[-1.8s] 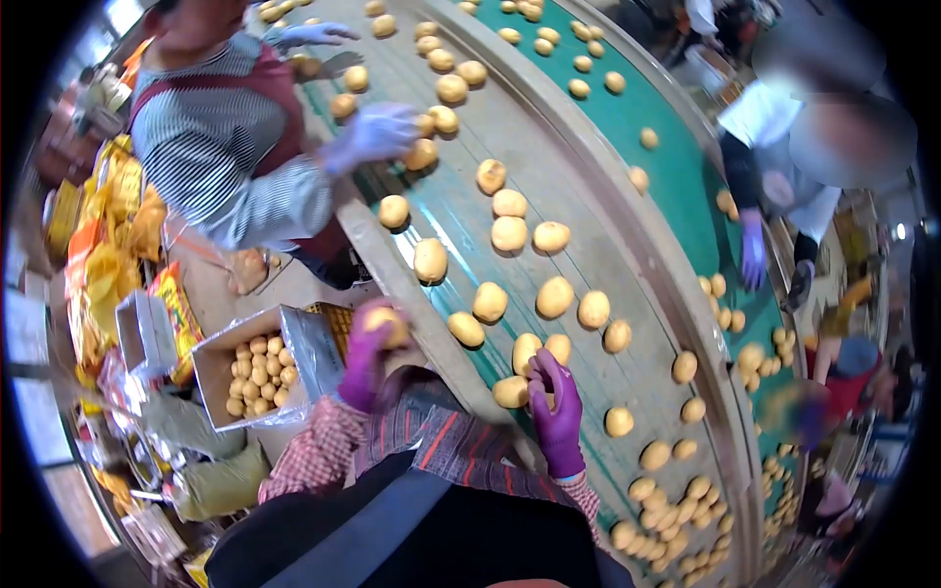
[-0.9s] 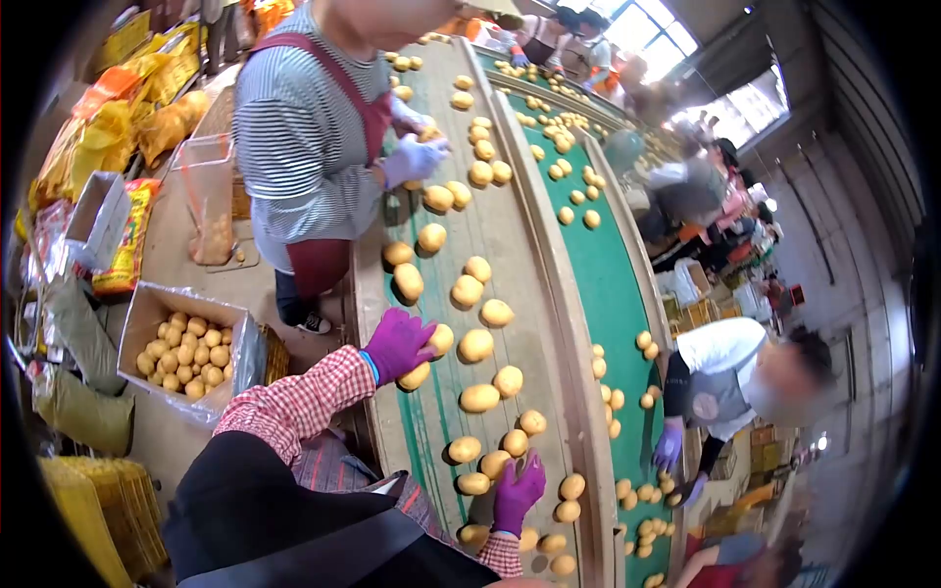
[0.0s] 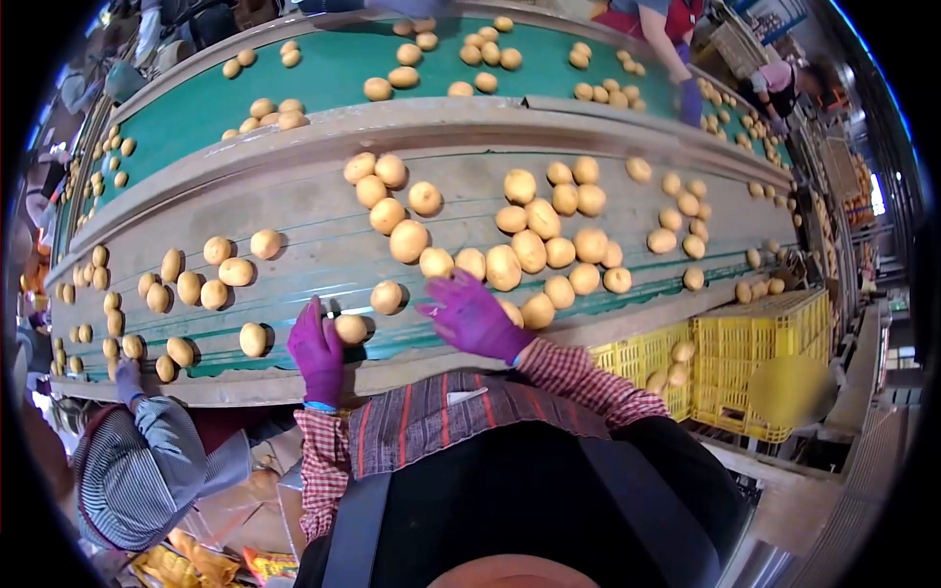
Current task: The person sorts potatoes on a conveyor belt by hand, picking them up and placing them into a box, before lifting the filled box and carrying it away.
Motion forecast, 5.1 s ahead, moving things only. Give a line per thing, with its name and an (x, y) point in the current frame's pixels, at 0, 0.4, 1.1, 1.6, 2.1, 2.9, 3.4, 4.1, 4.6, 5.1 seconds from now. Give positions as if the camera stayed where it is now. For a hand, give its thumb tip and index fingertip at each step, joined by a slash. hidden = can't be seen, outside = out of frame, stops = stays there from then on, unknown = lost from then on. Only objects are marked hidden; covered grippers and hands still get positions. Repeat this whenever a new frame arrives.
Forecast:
yellow potato: hidden hidden hidden (550, 243) (630, 282) (518, 499) hidden hidden hidden hidden
yellow potato: hidden hidden hidden hidden hidden hidden hidden hidden (712, 224) (752, 226)
left hand: (334, 322)/(315, 298) (491, 327)/(487, 294) (484, 245)/(468, 215) (577, 272)/(563, 241) (634, 276)/(635, 250) (513, 493)/(499, 495) (667, 287)/(649, 274) (728, 281)/(717, 254) (715, 230)/(709, 211) (758, 227)/(742, 214)
right hand: (437, 329)/(422, 306) (475, 278)/(471, 247) (550, 279)/(548, 242) (650, 174)/(651, 162) (607, 168)/(610, 152) (670, 240)/(666, 220) (700, 254)/(691, 236) (737, 244)/(735, 229) (760, 239)/(760, 224) (762, 281)/(760, 272)

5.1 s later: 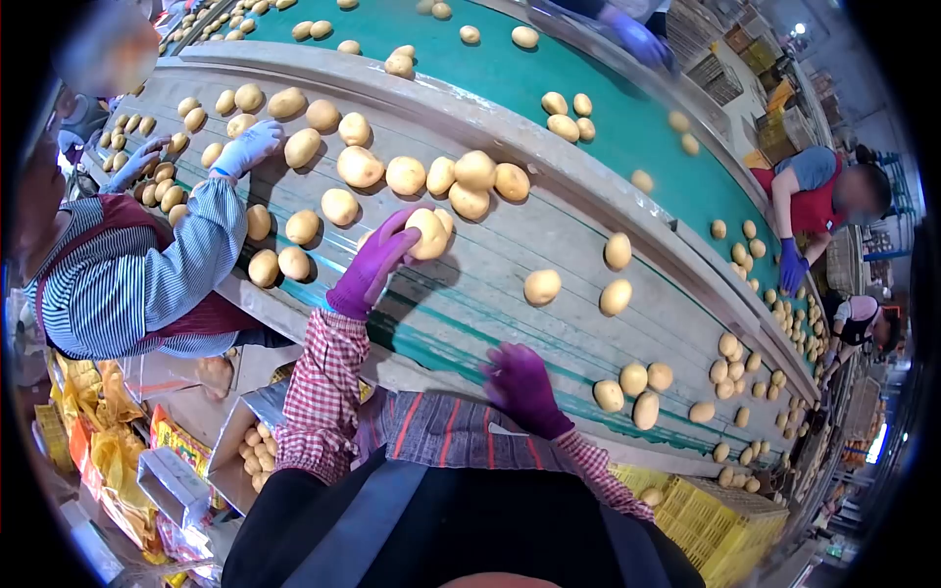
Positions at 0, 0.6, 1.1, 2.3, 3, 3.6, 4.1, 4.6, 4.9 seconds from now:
yellow potato: (425, 234) (400, 300) (347, 388) hidden hidden hidden hidden hidden hidden
yellow potato: hidden hidden hidden hidden (774, 395) (778, 407) (735, 435) (732, 456) hidden
left hand: (412, 229)/(426, 211) (381, 274)/(409, 270) (349, 376)/(334, 359) (649, 438)/(664, 400) (699, 448)/(719, 424) (728, 459)/(738, 445) (733, 452)/(734, 432) (734, 459)/(738, 440) (734, 459)/(738, 448)
right hand: (489, 383)/(488, 363) (533, 351)/(534, 328) (534, 368)/(535, 344) (708, 369)/(713, 361) (770, 391)/(777, 385) (789, 404)/(782, 390) (732, 434)/(739, 416) (729, 450)/(734, 432) (745, 464)/(752, 448)

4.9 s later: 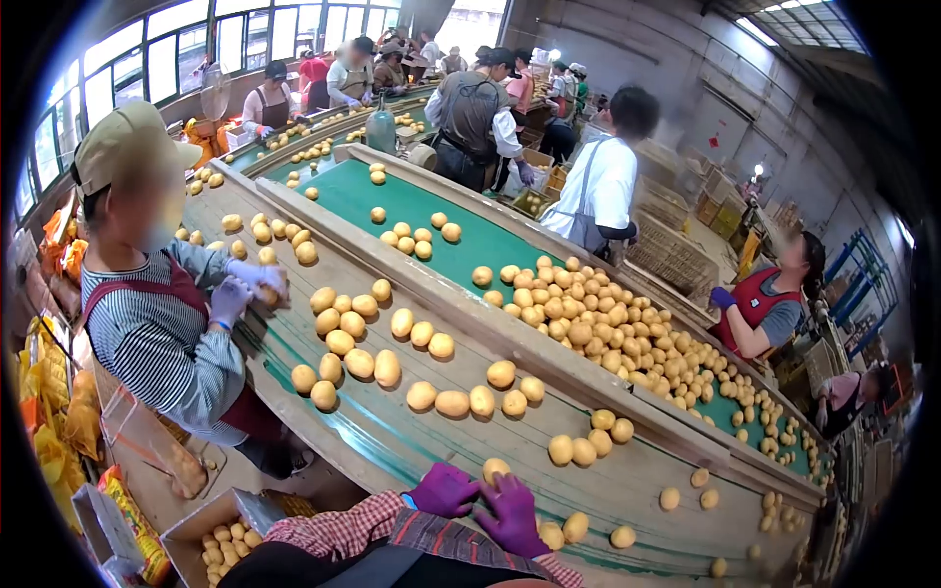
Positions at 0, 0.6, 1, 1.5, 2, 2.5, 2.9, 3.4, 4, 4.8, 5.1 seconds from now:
left hand: (469, 508)/(474, 490) (518, 499)/(522, 481) (534, 480)/(526, 452) (592, 456)/(580, 428) (615, 501)/(623, 480) (647, 549)/(657, 535) (622, 524)/(626, 505) (638, 548)/(651, 526) (644, 561)/(656, 539) (681, 577)/(694, 556) (687, 578)/(695, 553)
right hand: (477, 512)/(485, 485) (570, 516)/(582, 496) (593, 475)/(606, 451) (635, 500)/(647, 483) (625, 541)/(627, 524) (658, 538)/(668, 522) (702, 518)/(720, 509) (680, 549)/(694, 532) (704, 546)/(715, 537) (723, 540)/(727, 530) (745, 549)/(750, 545)

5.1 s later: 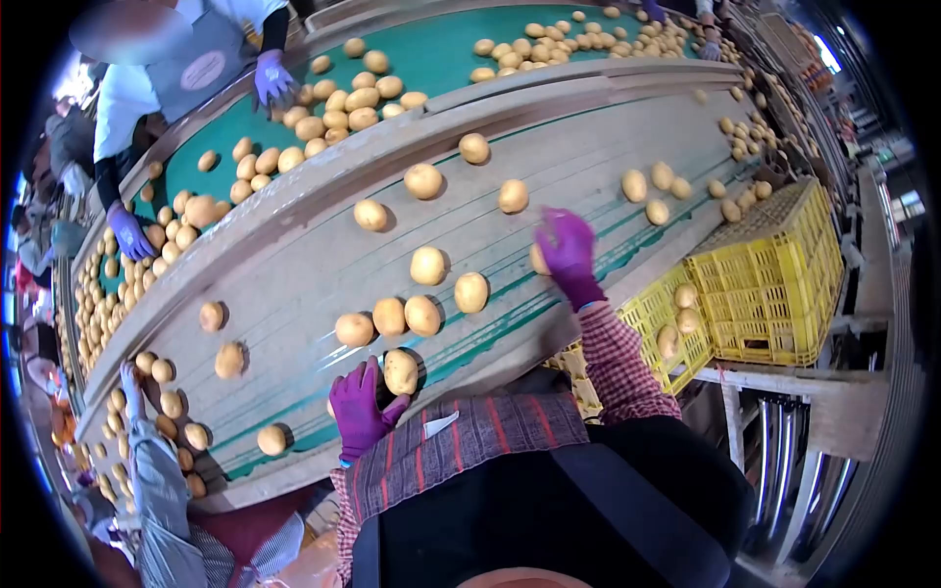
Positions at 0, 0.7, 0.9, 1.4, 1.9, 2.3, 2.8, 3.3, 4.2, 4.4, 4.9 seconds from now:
yellow potato: (662, 175) (662, 175) (662, 175) (675, 182) (585, 269) (495, 525) hidden hidden hidden hidden hidden
left hand: (411, 399)/(375, 360) (433, 335)/(406, 304) (401, 335)/(372, 305) (507, 310)/(490, 272) (549, 284)/(530, 262) (484, 543)/(472, 522) (580, 383)/(547, 380) (635, 341)/(612, 335) (538, 551)/(543, 558) (534, 555)/(531, 551) (530, 561)/(532, 543)
right hand: (534, 231)/(542, 212) (493, 281)/(488, 244) (568, 221)/(571, 195) (678, 178)/(667, 166) (575, 248)/(552, 236) (707, 428)/(693, 461) (737, 472)/(727, 498) (695, 327)/(681, 326) (617, 503)/(596, 503) (564, 553)/(565, 543) (530, 513)/(534, 524)

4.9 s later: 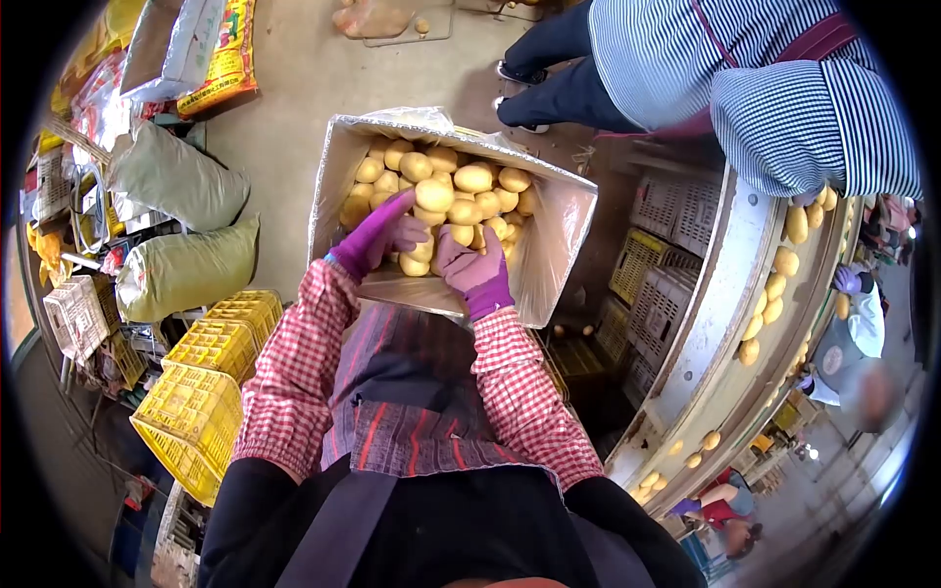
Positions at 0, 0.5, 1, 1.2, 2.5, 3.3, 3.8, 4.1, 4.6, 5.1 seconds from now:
large oval yellow potato: hidden hidden hidden hidden hidden hidden (479, 233) (488, 275) (523, 281) (524, 266)
left hand: (413, 198)/(423, 207) (387, 258)/(392, 221) (418, 180)/(396, 145) (437, 185)/(422, 162) (567, 338)/(582, 286) (421, 284)/(410, 255) (421, 282)/(410, 245) (420, 278)/(423, 240) (460, 228)/(457, 185) (472, 310)/(470, 292)
right hand: (488, 223)/(452, 221) (405, 273)/(401, 256) (503, 267)/(504, 256) (468, 317)/(473, 291) (572, 331)/(596, 279) (504, 228)/(507, 207) (470, 254)/(474, 213) (481, 315)/(498, 239) (570, 268)/(510, 252) (560, 268)/(517, 255)

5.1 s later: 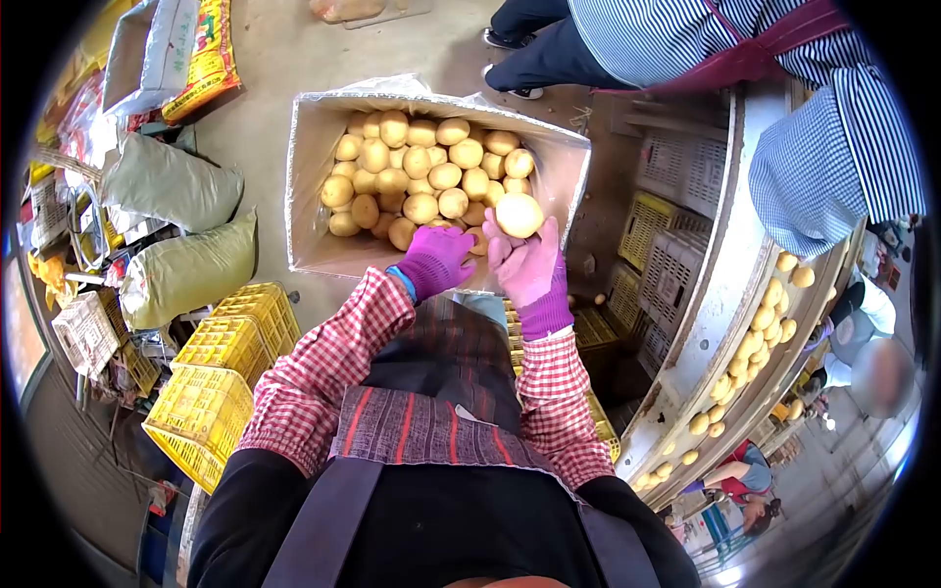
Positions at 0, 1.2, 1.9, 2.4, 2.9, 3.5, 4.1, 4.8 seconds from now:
plastic-lined cardboard box of potatoes: (434, 187) (432, 199) (443, 213) (440, 206) (416, 201) (437, 211) (433, 218) (432, 223)
large oval yellow potato: (518, 215) hidden (550, 209) (685, 296) hidden hidden hidden hidden
left hand: (470, 263)/(466, 246) (317, 210)/(305, 220) (320, 213)/(309, 220) (322, 215)/(307, 223) (318, 212)/(309, 220) (320, 215)/(308, 224) (309, 219)/(295, 224) (310, 225)/(299, 229)
right hand: (554, 214)/(509, 205) (578, 180)/(579, 171) (564, 232)/(563, 174) (679, 301)/(704, 267) unknown

